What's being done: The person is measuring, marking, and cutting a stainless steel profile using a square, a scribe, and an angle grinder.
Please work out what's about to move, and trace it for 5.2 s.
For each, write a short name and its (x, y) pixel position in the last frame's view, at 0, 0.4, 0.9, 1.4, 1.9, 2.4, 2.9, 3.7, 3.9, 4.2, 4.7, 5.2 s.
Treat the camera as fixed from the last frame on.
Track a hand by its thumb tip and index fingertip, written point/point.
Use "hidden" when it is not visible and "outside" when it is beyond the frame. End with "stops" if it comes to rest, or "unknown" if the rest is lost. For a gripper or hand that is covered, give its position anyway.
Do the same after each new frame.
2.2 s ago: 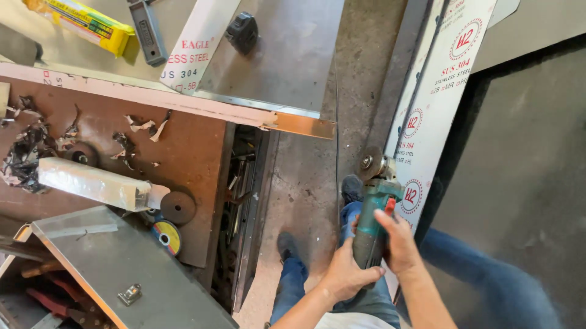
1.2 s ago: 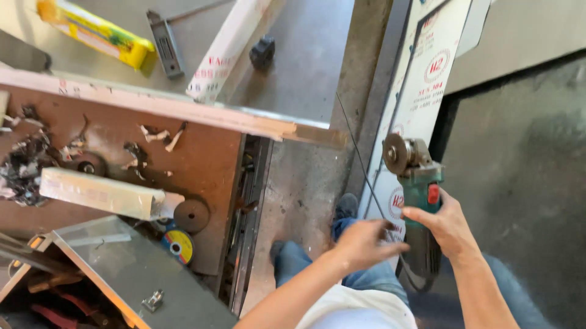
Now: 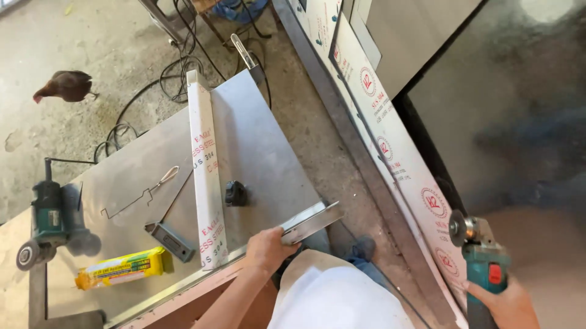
teal angle grinder with red switch: (483, 270) (422, 261) (414, 253) (459, 285) (454, 299) (422, 252) (390, 230) (402, 237) (401, 233) (396, 229) (392, 227) (390, 225)
long stainless steel channel profile: (215, 279) (214, 261) (219, 261) (238, 265) (241, 273) (239, 278) stops
left hand: (299, 244)/(282, 239) (294, 228)/(280, 225) (298, 224)/(281, 216) (295, 224)/(280, 223) (297, 225)/(281, 222) (375, 244)/(381, 257) (374, 222)/(392, 245) (384, 228)/(399, 251) (383, 227)/(397, 249) (378, 223)/(393, 246) (374, 220)/(390, 243) (374, 219)/(390, 242)
right hand: (469, 287)/(483, 279) (412, 265)/(422, 250) (417, 235)/(411, 245) (439, 284)/(452, 286) (439, 298)/(450, 299) (405, 260)/(414, 251) (365, 238)/(382, 225) (379, 247)/(401, 235) (376, 243)/(392, 229) (372, 239)/(386, 223) stops

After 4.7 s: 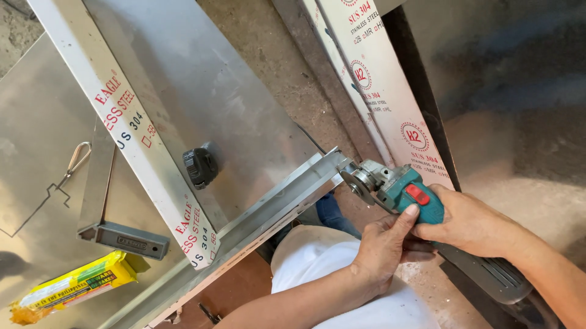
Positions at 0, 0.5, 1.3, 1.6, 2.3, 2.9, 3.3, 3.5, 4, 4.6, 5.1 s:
teal angle grinder with red switch: (430, 210) (428, 208) (427, 208) (426, 210) (423, 209) (423, 208) (420, 207) stops
left hand: (412, 207)/(425, 226) (411, 206)/(425, 224) (409, 207)/(424, 226) (408, 209)/(422, 227) (405, 208)/(419, 222) (404, 209)/(418, 222) (403, 208)/(418, 221) stops

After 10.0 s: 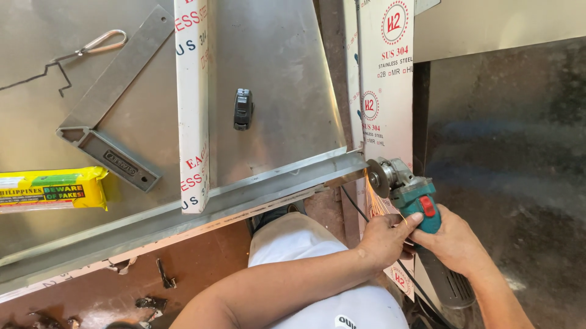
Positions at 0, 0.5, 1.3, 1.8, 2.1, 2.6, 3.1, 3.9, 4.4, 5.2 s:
teal angle grinder with red switch: (426, 218) (425, 217) (424, 217) (422, 217) (423, 216) (480, 199) (460, 57) (278, 36) (215, 59) (291, 59)
long stainless steel channel profile: (183, 223) (183, 223) (183, 223) (183, 223) (183, 223) (183, 223) (196, 209) (229, 178) (223, 169) (184, 189)
left hand: (419, 215)/(417, 230) (418, 213)/(417, 229) (418, 213)/(417, 231) (417, 213)/(416, 229) (417, 214)/(415, 229) (374, 221)/(365, 211) (299, 160)/(292, 178) (284, 148)/(295, 164) (279, 172)/(285, 178) (312, 58)/(293, 45)
right hand: (410, 229)/(422, 217) (408, 227)/(424, 220) (409, 228)/(423, 221) (409, 228)/(422, 219) (409, 229)/(421, 219) (464, 207)/(467, 193) (445, 90)/(445, 71) (293, 63)/(286, 46) (242, 64)/(232, 62) (309, 40)/(278, 59)

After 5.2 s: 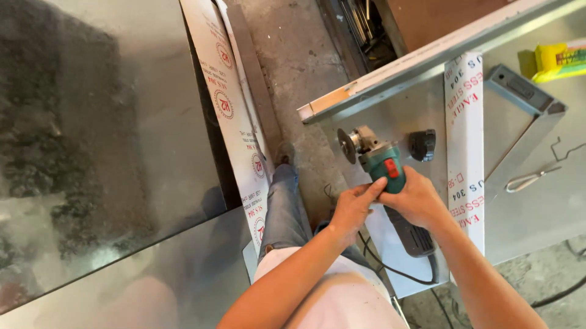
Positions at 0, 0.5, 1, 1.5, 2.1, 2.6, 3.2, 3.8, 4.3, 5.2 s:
teal angle grinder with red switch: (389, 181) (378, 162) (373, 157) (375, 156) (371, 156) (368, 158) stops
left hand: (380, 183)/(385, 191) (363, 162)/(375, 165) (361, 159)/(372, 162) (361, 157)/(375, 162) (358, 156)/(374, 164) (355, 159)/(371, 165) (354, 159)/(370, 168) (352, 158)/(371, 165) (354, 157)/(371, 166) (353, 157)/(368, 169)
right hand: (379, 195)/(394, 180) (365, 174)/(384, 161) (363, 170)/(380, 156) (362, 168)/(379, 156) (359, 167)/(378, 156) (359, 170)/(377, 159) (358, 171)/(374, 159) stops

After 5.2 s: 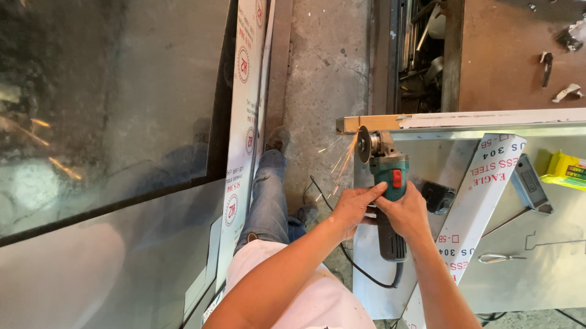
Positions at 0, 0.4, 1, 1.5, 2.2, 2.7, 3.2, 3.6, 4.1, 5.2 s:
teal angle grinder with red switch: (389, 187) (389, 187) (387, 189) (385, 190) (383, 188) (380, 186) (380, 182) (385, 214) (416, 248) (396, 252)
long stainless steel channel profile: (461, 122) (461, 122) (461, 122) (461, 122) (461, 122) (461, 122) (461, 122) (461, 122) (461, 122) (499, 134)
left hand: (382, 185)/(386, 200) (381, 184)/(386, 198) (380, 186)/(384, 200) (376, 185)/(382, 198) (375, 183)/(380, 197) (373, 182)/(375, 198) (371, 177)/(374, 193) (376, 204)/(377, 218) (411, 306)/(400, 294) (444, 143)/(443, 114)
right hand: (376, 196)/(392, 189) (375, 195)/(391, 189) (372, 197)/(388, 193) (370, 197)/(389, 195) (368, 194)/(386, 192) (367, 193)/(384, 189) (365, 188)/(381, 186) (378, 211)/(383, 210) (412, 253)/(405, 239) (373, 252)/(391, 257)

